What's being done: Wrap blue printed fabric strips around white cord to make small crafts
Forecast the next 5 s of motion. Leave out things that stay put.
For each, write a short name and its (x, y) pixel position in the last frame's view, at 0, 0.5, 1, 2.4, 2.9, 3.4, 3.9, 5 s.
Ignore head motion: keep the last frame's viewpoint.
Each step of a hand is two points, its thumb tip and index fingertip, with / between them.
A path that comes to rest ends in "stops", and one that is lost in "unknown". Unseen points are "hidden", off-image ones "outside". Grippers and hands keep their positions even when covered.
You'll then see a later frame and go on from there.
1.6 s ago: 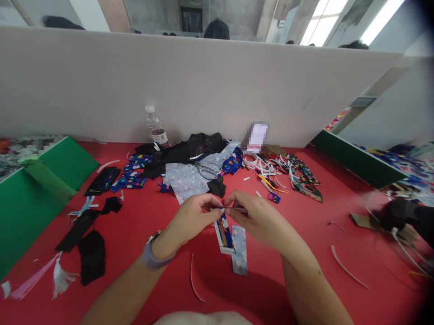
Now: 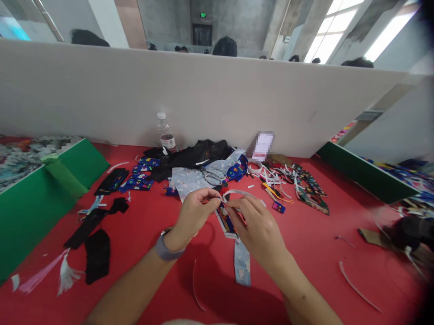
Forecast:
blue printed fabric strip with white taped edges: (225, 219) (219, 207) (215, 219) (227, 207) (226, 207) (225, 207) (230, 201) (234, 206)
curled white tape strip: (237, 191) (237, 188) (248, 190) (239, 249) (239, 249) (238, 249) (237, 207) (254, 208)
left hand: (219, 200)/(221, 199) (208, 190)/(210, 189) (210, 197)/(211, 198) (229, 207)/(230, 198) (229, 207)/(229, 199) (228, 204)/(228, 201) (217, 197)/(219, 195) (221, 202)/(222, 199)
right hand: (229, 208)/(227, 210) (238, 209)/(233, 210) (253, 195)/(250, 192) (235, 205)/(234, 208) (234, 205)/(233, 209) (233, 205)/(231, 209) (249, 213)/(245, 208) (254, 207)/(255, 210)

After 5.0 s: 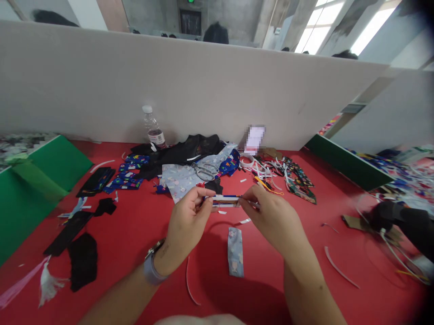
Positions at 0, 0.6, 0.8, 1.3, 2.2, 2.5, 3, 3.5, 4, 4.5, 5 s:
blue printed fabric strip with white taped edges: (226, 201) (227, 202) (227, 201) (224, 202) (231, 207) (230, 208) (228, 203) (202, 177) (201, 196) (203, 202) (209, 198)
curled white tape strip: (245, 202) (247, 201) (248, 200) (251, 222) (248, 210) (247, 206) (243, 209) (243, 191) (236, 188) (236, 194) (241, 192)
left hand: (212, 198)/(213, 196) (215, 204)/(219, 201) (215, 203)/(219, 201) (213, 198)/(215, 189) (228, 203)/(232, 208) (225, 204)/(230, 207) (226, 201)/(228, 204) (204, 178)/(204, 182) (204, 181)/(203, 183) (203, 186)/(202, 189) (200, 185)/(206, 190)
right hand: (246, 201)/(246, 204) (244, 199)/(247, 202) (243, 198)/(246, 198) (245, 203)/(242, 203) (238, 206)/(238, 204) (242, 206)/(242, 206) (239, 205)/(239, 206) (248, 196)/(246, 198) (241, 192)/(235, 186) (237, 200)/(235, 200) (212, 192)/(215, 206)

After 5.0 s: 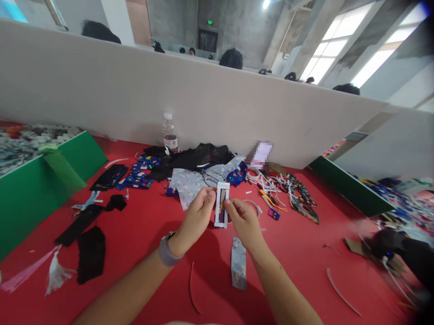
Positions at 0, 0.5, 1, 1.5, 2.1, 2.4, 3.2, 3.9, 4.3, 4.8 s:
blue printed fabric strip with white taped edges: (222, 205) (220, 206) (220, 219) (216, 219) (214, 230) (220, 222) (225, 212) (223, 216) stops
left hand: (215, 192)/(218, 198) (220, 198)/(212, 210) (220, 200)/(214, 215) (215, 199)/(212, 211) (221, 203)/(214, 217) (225, 204)/(224, 205) (223, 214)/(228, 213) (219, 220)/(222, 224) (220, 220)/(224, 224) (220, 221)/(225, 227)
right hand: (225, 200)/(225, 214) (227, 201)/(229, 217) (227, 205)/(234, 220) (225, 209)/(227, 216) (226, 201)/(229, 214) (234, 197)/(235, 210) (232, 210)/(227, 208) (229, 214)/(227, 214) stops

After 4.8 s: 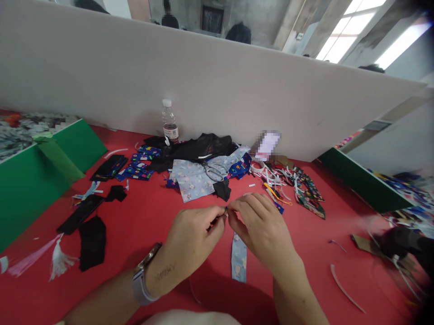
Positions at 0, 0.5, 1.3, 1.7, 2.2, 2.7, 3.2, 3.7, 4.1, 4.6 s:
blue printed fabric strip with white taped edges: (225, 212) (212, 242) (228, 214) (228, 217) (227, 211) (227, 213) (227, 217) (226, 217) stops
left hand: (220, 216)/(226, 222) (223, 215)/(224, 222) (224, 216)/(225, 219) (224, 217)/(225, 223) (224, 214)/(229, 214) (221, 216)/(226, 219) stops

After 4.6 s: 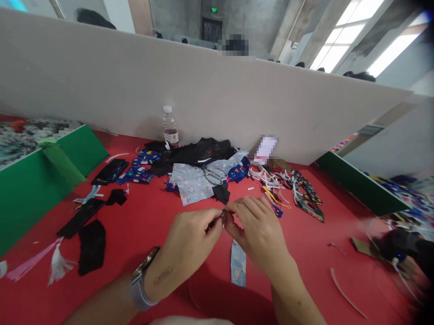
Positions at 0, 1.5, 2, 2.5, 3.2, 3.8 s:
blue printed fabric strip with white taped edges: (224, 216) (222, 227) (227, 242) (215, 228) (211, 234) (209, 239)
left hand: (217, 218)/(223, 224) (223, 211)/(222, 210) (230, 216)/(226, 224) (229, 211)/(226, 205) (224, 212)/(230, 210) (223, 216)/(227, 223)
right hand: (230, 211)/(227, 213) (234, 208)/(236, 210) (235, 218)/(242, 223) (231, 205)/(235, 212) (233, 205)/(231, 207) (233, 207)/(233, 212)

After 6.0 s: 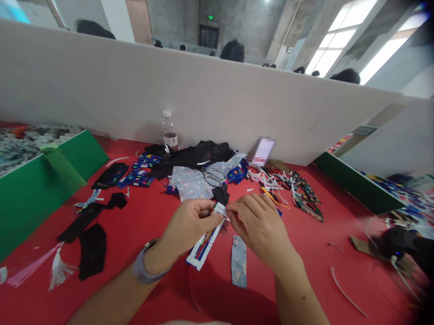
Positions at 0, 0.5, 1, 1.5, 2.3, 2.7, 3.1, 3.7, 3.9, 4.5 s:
blue printed fabric strip with white taped edges: (206, 239) (208, 239) (208, 240) (209, 240) (209, 241) (207, 241) (206, 241) (212, 233) (214, 229) (218, 218)
left hand: (226, 218)/(228, 221) (226, 216)/(229, 217) (226, 216)/(226, 221) (225, 217)/(225, 223) (225, 218)/(226, 225) (223, 218)/(223, 224) (224, 218)/(225, 224) (228, 217)/(230, 220) (227, 217)/(230, 221) (225, 216)/(228, 212)
right hand: (231, 209)/(231, 214) (233, 208)/(231, 211) (232, 208)/(231, 211) (232, 209)/(232, 212) (232, 210)/(232, 215) (230, 210)/(230, 212) (233, 210)/(231, 215) (238, 210)/(233, 210) (233, 212)/(232, 214) (236, 218)/(235, 220)

